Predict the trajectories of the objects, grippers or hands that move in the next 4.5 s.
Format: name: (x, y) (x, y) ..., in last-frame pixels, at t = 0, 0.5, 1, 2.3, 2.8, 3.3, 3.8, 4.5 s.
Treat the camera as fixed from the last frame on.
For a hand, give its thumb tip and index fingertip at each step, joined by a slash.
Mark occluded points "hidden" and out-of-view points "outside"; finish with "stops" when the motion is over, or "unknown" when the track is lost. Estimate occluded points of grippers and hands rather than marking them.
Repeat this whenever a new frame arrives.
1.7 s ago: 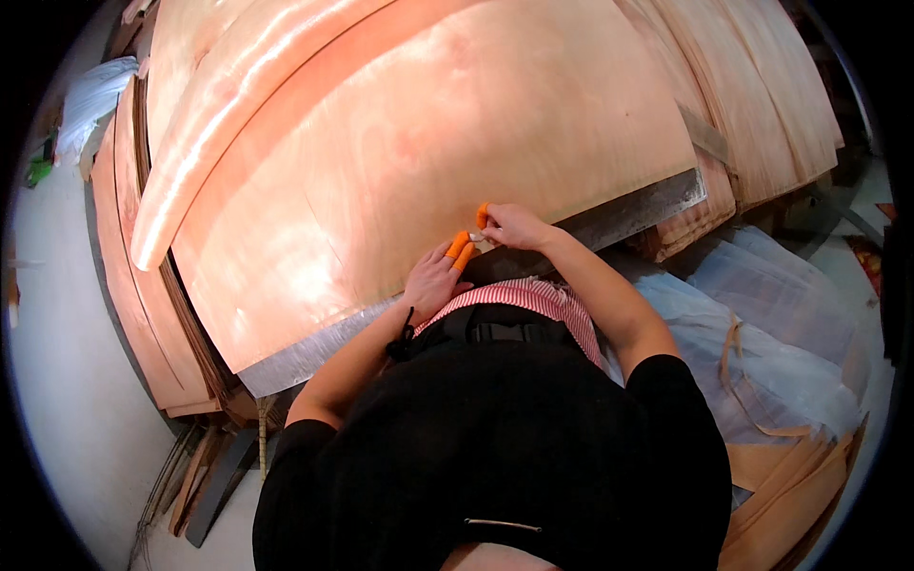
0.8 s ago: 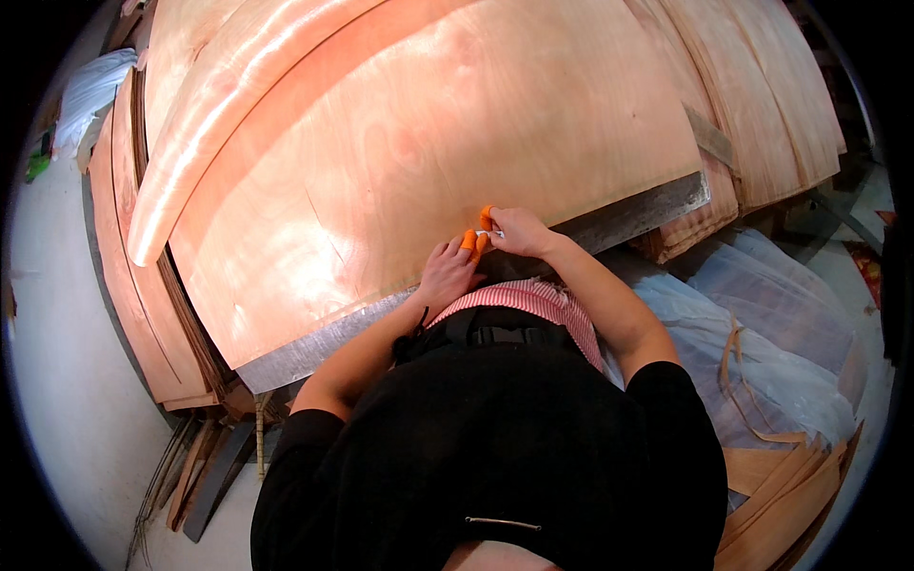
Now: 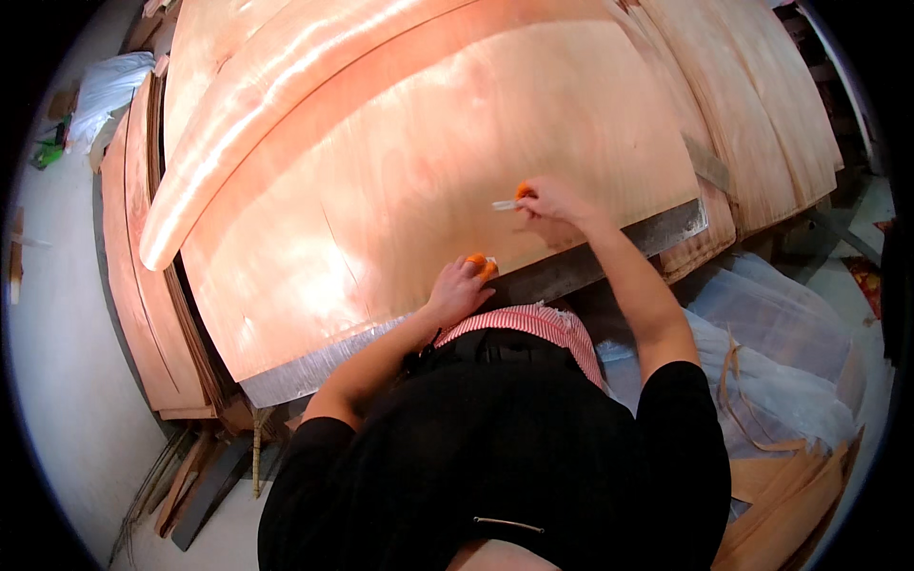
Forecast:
short white tape strip: (506, 206) (467, 210) (518, 161) (611, 216) (613, 172) (586, 157) stops
left hand: (489, 291)/(490, 264) (480, 253)/(462, 218) (472, 254)/(459, 225) (587, 264)/(591, 226) (594, 260)/(590, 224) (585, 263)/(583, 237) (483, 292)/(485, 263) (382, 327)/(364, 298)
right hand: (520, 204)/(521, 203) (473, 210)/(479, 212) (517, 167)/(515, 163) (613, 219)/(614, 220) (614, 175)/(614, 174) (605, 163)/(615, 163) (559, 212)/(563, 192) (572, 240)/(588, 219)

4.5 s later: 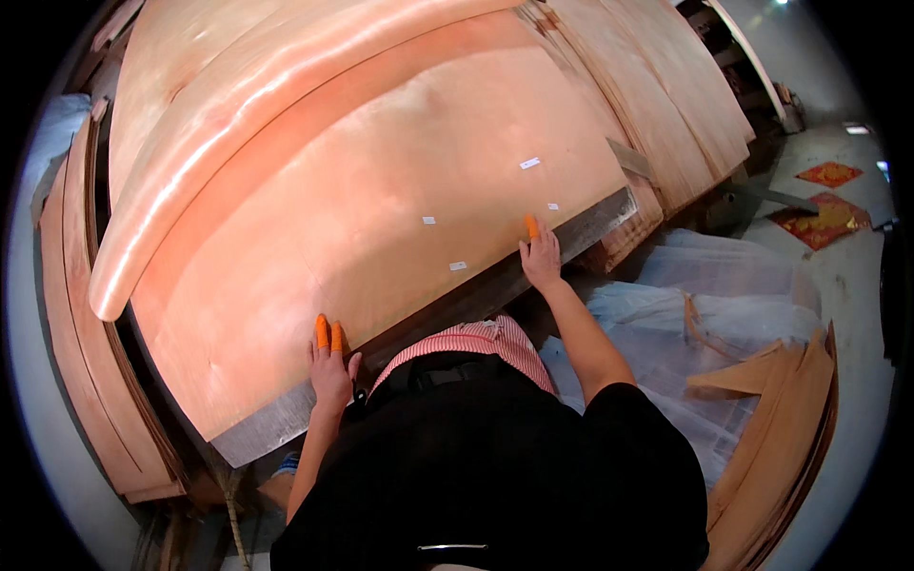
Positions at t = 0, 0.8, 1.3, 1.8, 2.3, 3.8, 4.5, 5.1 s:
long white perforated tape: hidden hidden hidden hidden (48, 174) (59, 278) (66, 346) (59, 286)
white tape strip: hidden hidden hidden hidden hidden hidden (342, 306) (381, 319)
left hand: (357, 353)/(335, 326) (348, 362)/(330, 331) (268, 375)/(241, 357) (268, 372)/(239, 356) (259, 371)/(237, 355) (142, 319)/(150, 307) (110, 313)/(120, 282) (321, 375)/(298, 343)
right hand: (522, 243)/(534, 222) (555, 251)/(567, 239) (431, 250)/(429, 235) unknown

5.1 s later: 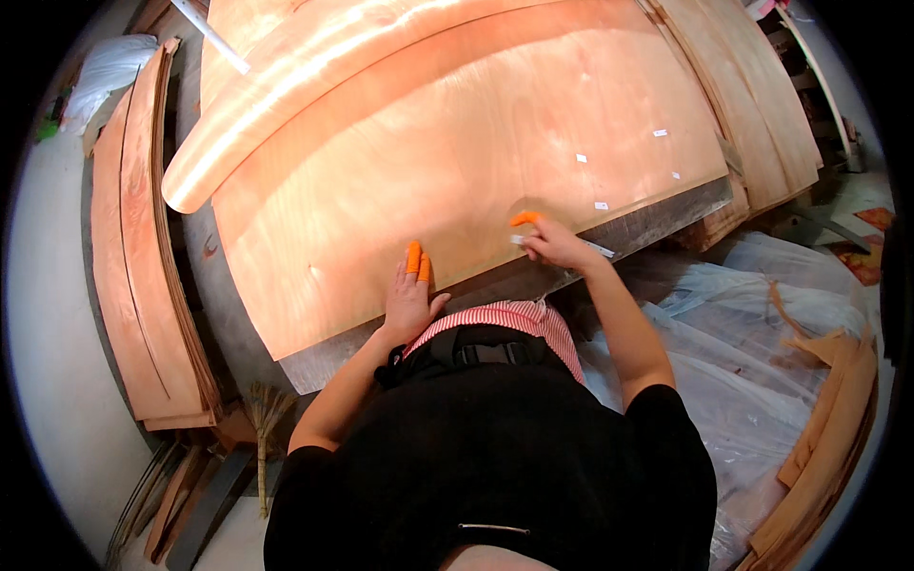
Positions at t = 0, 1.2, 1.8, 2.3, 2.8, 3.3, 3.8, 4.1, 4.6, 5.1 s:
white tape strip: (526, 241) (504, 229) (470, 173) (472, 174) (504, 151) (478, 196) (305, 313) (315, 314) (283, 271) (294, 264)
left hand: (444, 294)/(426, 256) (501, 288)/(491, 246) (485, 214)/(448, 179) (498, 211)/(461, 175) (508, 211)/(471, 173) (429, 254)/(395, 229) (327, 340)/(294, 340) (338, 332)/(302, 326) (325, 320)/(305, 314) (316, 283)/(282, 274)
right hand: (524, 240)/(517, 228) (519, 211)/(523, 210) (475, 174)/(479, 180) (479, 175)/(482, 179) (515, 143)/(521, 142) (485, 194)/(484, 202) (310, 309)/(317, 312) (317, 311)/(326, 311) (291, 270)/(300, 271) (302, 251)/(307, 246)

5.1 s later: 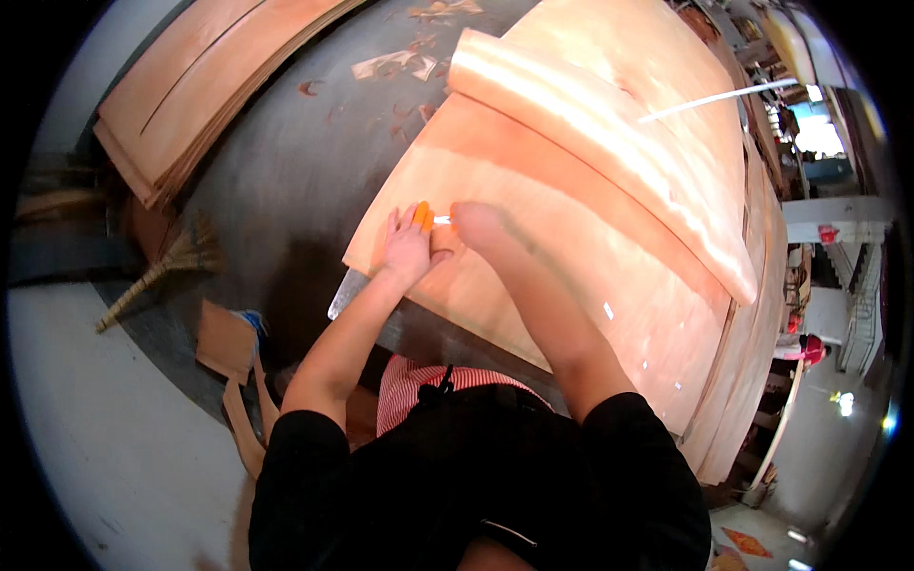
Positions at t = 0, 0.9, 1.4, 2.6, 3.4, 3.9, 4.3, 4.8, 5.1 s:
white tape strip: (443, 220) (591, 371) (580, 355) (582, 362) (589, 388) (581, 384) (542, 346) stops
thin wood veneer sheet: (636, 143) (628, 163) (619, 175) (610, 213) (583, 270) (563, 283) stops
left hand: (447, 254)/(427, 214) (538, 130)/(556, 89) (523, 165)/(544, 137) (550, 137)/(534, 114) (528, 210)/(534, 168) (542, 197)/(547, 162) (494, 347)/(503, 304) (525, 381)/(537, 341) (523, 380)/(535, 340)
right hand: (458, 220)/(461, 221) (590, 379)/(579, 375) (579, 364)/(570, 360) (583, 372)/(572, 367) (591, 397)/(579, 393) (590, 392)/(580, 383) (550, 353)/(545, 352) (536, 341)/(532, 344) (538, 352)/(538, 355)

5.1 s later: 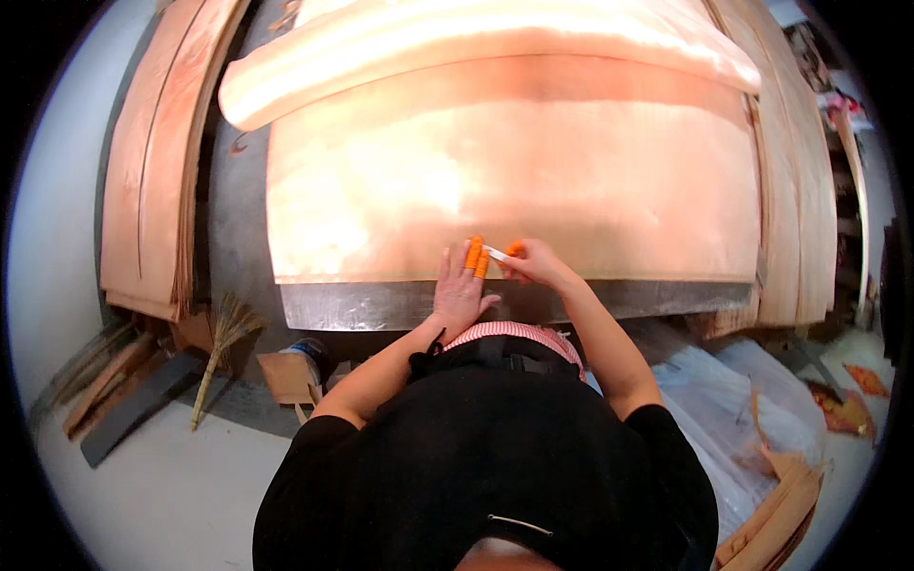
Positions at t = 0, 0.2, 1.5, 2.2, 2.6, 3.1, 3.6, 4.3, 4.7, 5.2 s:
white tape strip: (496, 254) (523, 239) (372, 184) (404, 226) (360, 249) (367, 228) (491, 246) (589, 247) (597, 249) (601, 250)
left hand: (497, 297)/(484, 250) (498, 297)/(487, 251) (362, 209)/(354, 186) (339, 236)/(318, 213) (375, 286)/(344, 253) (379, 282)/(352, 249) (368, 275)/(350, 246) (557, 290)/(572, 260) (566, 289)/(577, 259) (540, 287)/(554, 265)
right hand: (501, 259)/(506, 262) (537, 235)/(540, 234) (376, 186)/(378, 187) (410, 224)/(409, 224) (369, 247)/(373, 248) (376, 233)/(380, 230) (502, 249)/(491, 244) (596, 248)/(598, 246) (606, 245)/(611, 244) unknown

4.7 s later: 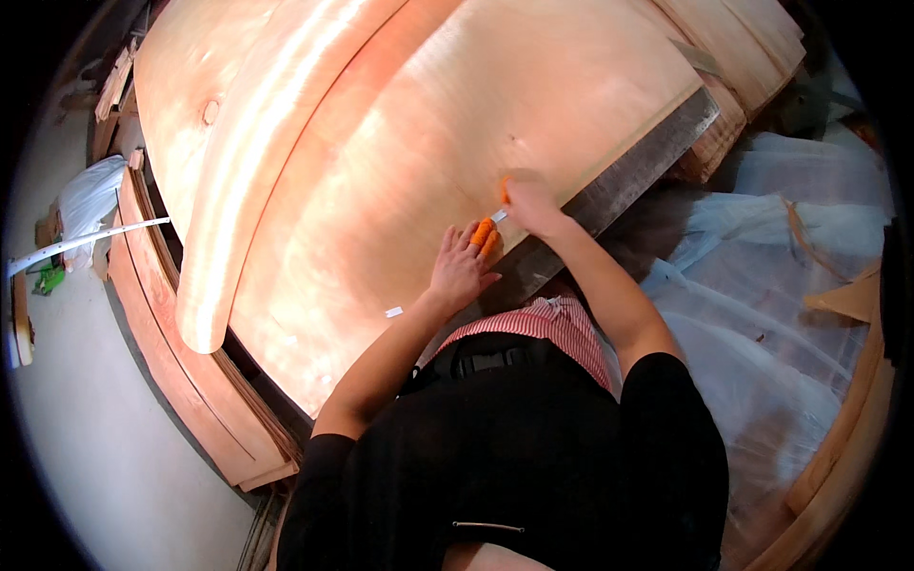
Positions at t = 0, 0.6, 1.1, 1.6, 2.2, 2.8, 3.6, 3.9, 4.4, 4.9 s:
long white perforated tape: (86, 240) (86, 240) (86, 240) (86, 240) (86, 240) (86, 240) (86, 240) (86, 240) (93, 272) (141, 238)
left hand: (497, 276)/(488, 242) (466, 299)/(463, 271) (463, 304)/(460, 276) (454, 292)/(446, 266) (439, 304)/(430, 281) (432, 305)/(421, 279) (161, 306)/(164, 287) (66, 332)/(62, 297) (57, 295)/(58, 281) (79, 267)/(82, 264)

